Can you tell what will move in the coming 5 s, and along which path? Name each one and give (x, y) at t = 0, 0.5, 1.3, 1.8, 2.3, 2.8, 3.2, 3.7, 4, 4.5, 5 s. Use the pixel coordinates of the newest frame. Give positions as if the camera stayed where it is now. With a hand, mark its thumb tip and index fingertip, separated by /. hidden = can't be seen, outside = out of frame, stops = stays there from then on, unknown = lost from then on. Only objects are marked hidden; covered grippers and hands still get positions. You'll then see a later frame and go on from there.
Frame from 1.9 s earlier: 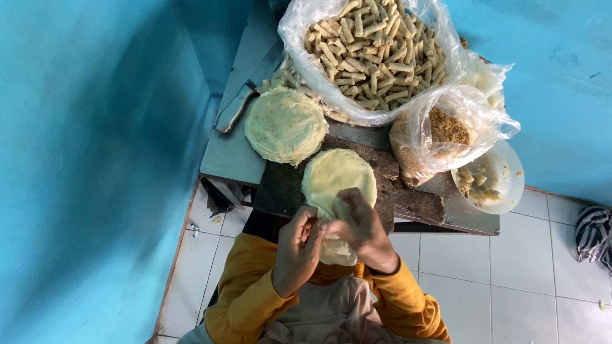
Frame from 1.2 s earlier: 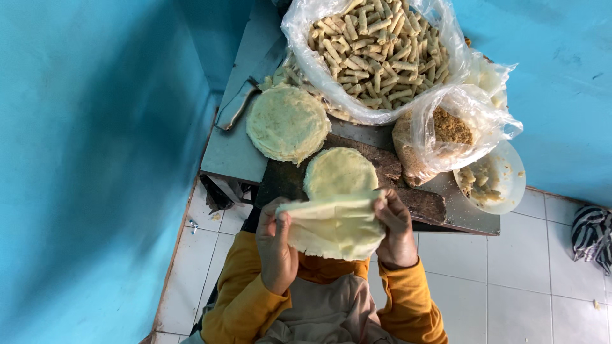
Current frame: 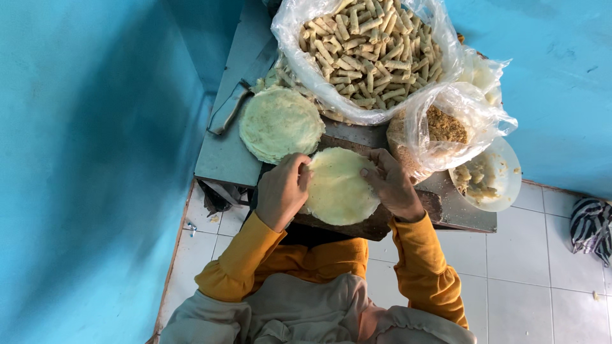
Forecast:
stack of round pale wrappers: (280, 124) (280, 124) (280, 124) (280, 124) (280, 124) (280, 124) (281, 118) (275, 99) (296, 162) (310, 187) (265, 182)
thin round wrapper: hidden hidden (345, 208) (350, 155) (336, 185) stops
thin round wrapper: hidden hidden hidden hidden hidden hidden hidden hidden (319, 171) (351, 191) (411, 170)
left hand: (311, 171)/(304, 162) (312, 178)/(300, 166) (321, 195)/(323, 190) (329, 174)/(331, 170) (308, 212)/(314, 206) (284, 160)/(275, 142) (257, 126)/(242, 104) (251, 169)/(265, 125) (285, 187)/(293, 165) (295, 191)/(298, 182) (237, 192)/(248, 171)
right hand: (361, 172)/(361, 158) (369, 184)/(381, 160) (376, 200)/(375, 191) (375, 182)/(375, 177) (358, 214)/(355, 209) (356, 199)/(354, 189) (273, 157)/(268, 130) (297, 128)/(289, 118) (331, 169)/(325, 163) (378, 167)/(380, 160) (443, 150)/(440, 145)

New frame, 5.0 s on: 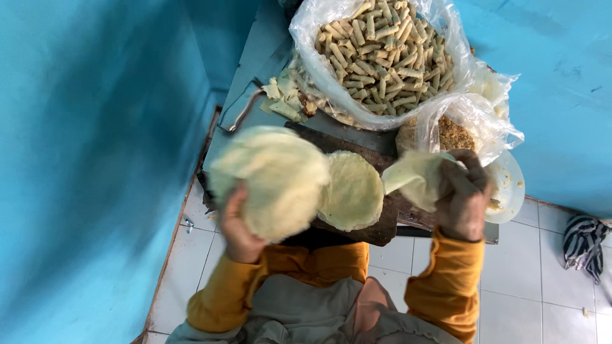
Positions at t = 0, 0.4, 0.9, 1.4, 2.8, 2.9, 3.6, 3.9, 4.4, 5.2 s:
stack of round pale wrappers: (270, 182) (225, 164) (240, 167) (277, 175) (332, 186) (327, 192) (264, 140) (289, 124) stops
thin round wrapper: (419, 178) (356, 195) (344, 188) (350, 180) stops
thin round wrapper: hidden hidden hidden hidden (348, 186) (356, 196) (448, 202) (388, 199) (351, 202) (350, 208)
left hand: (240, 191)/(251, 170) (188, 182)/(198, 161) (208, 181)/(216, 158) (255, 186)/(261, 161) (324, 212)/(329, 203) (319, 205)/(322, 213) (237, 153)/(251, 152) (283, 119)/(261, 104) (352, 197)/(348, 161) (347, 206)/(345, 196)
right hand: (447, 160)/(444, 155) (392, 169)/(388, 155) (378, 180)/(378, 175) (376, 187)/(383, 175) (358, 208)/(352, 203) (379, 193)/(375, 189) (460, 191)/(458, 182) (425, 192)/(425, 188) (375, 180)/(371, 179) (369, 200)/(360, 196)

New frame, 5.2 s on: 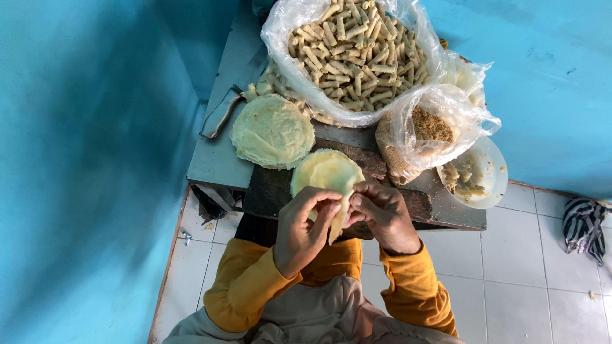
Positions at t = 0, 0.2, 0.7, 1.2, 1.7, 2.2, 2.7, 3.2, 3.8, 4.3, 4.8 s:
thin round wrapper: (340, 205) (339, 209) (336, 213) (335, 199) (339, 201) (346, 211) (387, 199) (356, 185) (331, 186) stops
thin round wrapper: hidden hidden hidden (326, 200) (324, 201) (325, 208) (313, 209) (271, 211) (293, 212) (311, 212) (323, 200)
left hand: (337, 204)/(334, 194) (342, 211)/(331, 199) (328, 204)/(326, 197) (318, 198)/(316, 201) (315, 202)/(318, 191) (308, 207)/(317, 201) (287, 206)/(291, 204) (268, 186)/(273, 177) (317, 213)/(314, 193) (299, 192)/(303, 173) (303, 201)/(308, 185)
right hand: (359, 197)/(350, 193) (352, 202)/(345, 203) (345, 206)/(346, 202) (360, 205)/(362, 193) (366, 205)/(362, 189) (364, 201)/(368, 198) (422, 187)/(416, 181) (386, 172)/(384, 171) (357, 170)/(358, 164) (326, 215)/(322, 206) (354, 200)/(352, 187)

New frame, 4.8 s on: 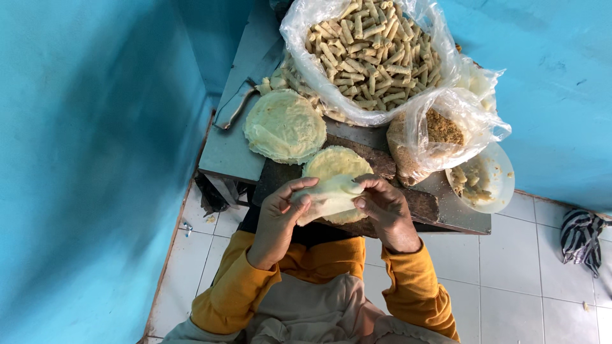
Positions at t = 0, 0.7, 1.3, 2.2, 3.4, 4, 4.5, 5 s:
thin round wrapper: (328, 198) (322, 200) (317, 192) (301, 172) (292, 170) (295, 169) (330, 190) (344, 171)
torn strip of wrapper: hidden hidden (397, 204) hidden (361, 210) (408, 184) stops
left hand: (309, 198)/(314, 182) (309, 203)/(312, 181) (285, 186)/(290, 167) (295, 160)/(303, 151) (273, 142)/(276, 123) (295, 155)/(305, 146) (330, 186)/(349, 175) (339, 155)/(338, 152)
right hand: (359, 199)/(358, 187) (359, 202)/(354, 197) (425, 211)/(425, 200) (417, 195)/(405, 189) (365, 212)/(356, 208) (419, 180)/(422, 182) (393, 209)/(381, 170) (378, 167)/(374, 162)

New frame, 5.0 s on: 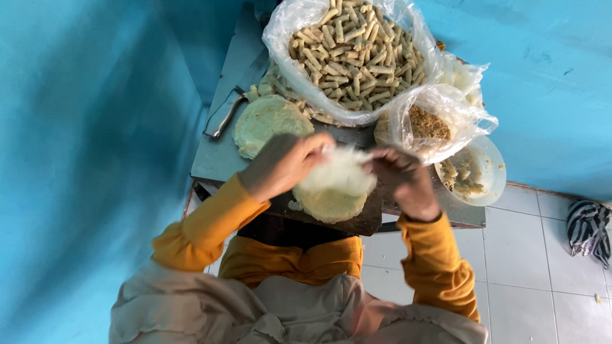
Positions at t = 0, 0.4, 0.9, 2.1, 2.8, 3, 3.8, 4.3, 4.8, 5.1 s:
stack of round pale wrappers: (273, 127) (273, 127) (273, 127) (287, 99) (316, 181) (308, 183) (263, 136) (270, 132) stops
thin round wrapper: (338, 172) (328, 174) (328, 183) (329, 184) (329, 184) (329, 184) (329, 184) (329, 184) (329, 184) hidden
thin round wrapper: hidden hidden hidden hidden (350, 184) (361, 185) (415, 184) (390, 183) (366, 179) (343, 196)
left hand: (331, 157)/(330, 154) (314, 199)/(319, 193) (317, 222)/(322, 211) (252, 129)/(260, 110) (306, 188)/(313, 197) (292, 185)/(296, 193) (245, 141)/(250, 131) (348, 195)/(323, 141) (357, 179)/(361, 157) (351, 165)/(360, 173)
right hand: (371, 166)/(367, 161) (350, 200)/(346, 196) (362, 212)/(351, 206) (304, 108)/(301, 102) (378, 172)/(371, 174) (390, 170)/(383, 169) (446, 169)/(433, 166) (411, 174)/(400, 159) (387, 181)/(391, 150) (375, 197)/(358, 159)

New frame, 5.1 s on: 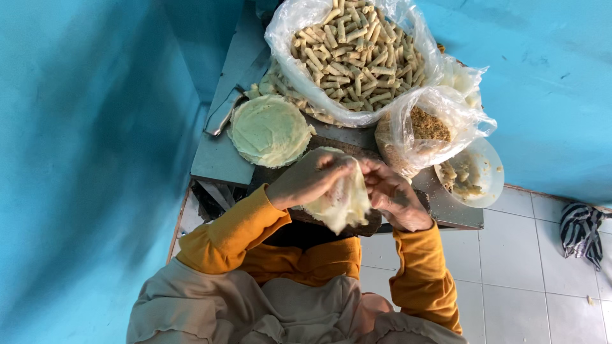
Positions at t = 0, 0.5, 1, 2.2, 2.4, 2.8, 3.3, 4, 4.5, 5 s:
thin round wrapper: (342, 196) (335, 185) (341, 188) (332, 185) stops
left hand: (351, 166)/(359, 173) (339, 156)/(347, 156) (341, 163)/(340, 161) (306, 198)/(310, 196) (301, 198)/(310, 193) (334, 215)/(337, 179) (348, 201)/(344, 164) (342, 201)/(341, 163) (351, 215)/(341, 164) (334, 183)/(328, 146)
right hand: (375, 198)/(357, 160) (329, 205)/(345, 167) (366, 186)/(360, 180) (337, 219)/(334, 210) (337, 224)/(336, 216) (362, 174)/(366, 172) (355, 200)/(358, 188) (382, 208)/(379, 205) (358, 241)/(359, 237) (413, 183)/(417, 176)

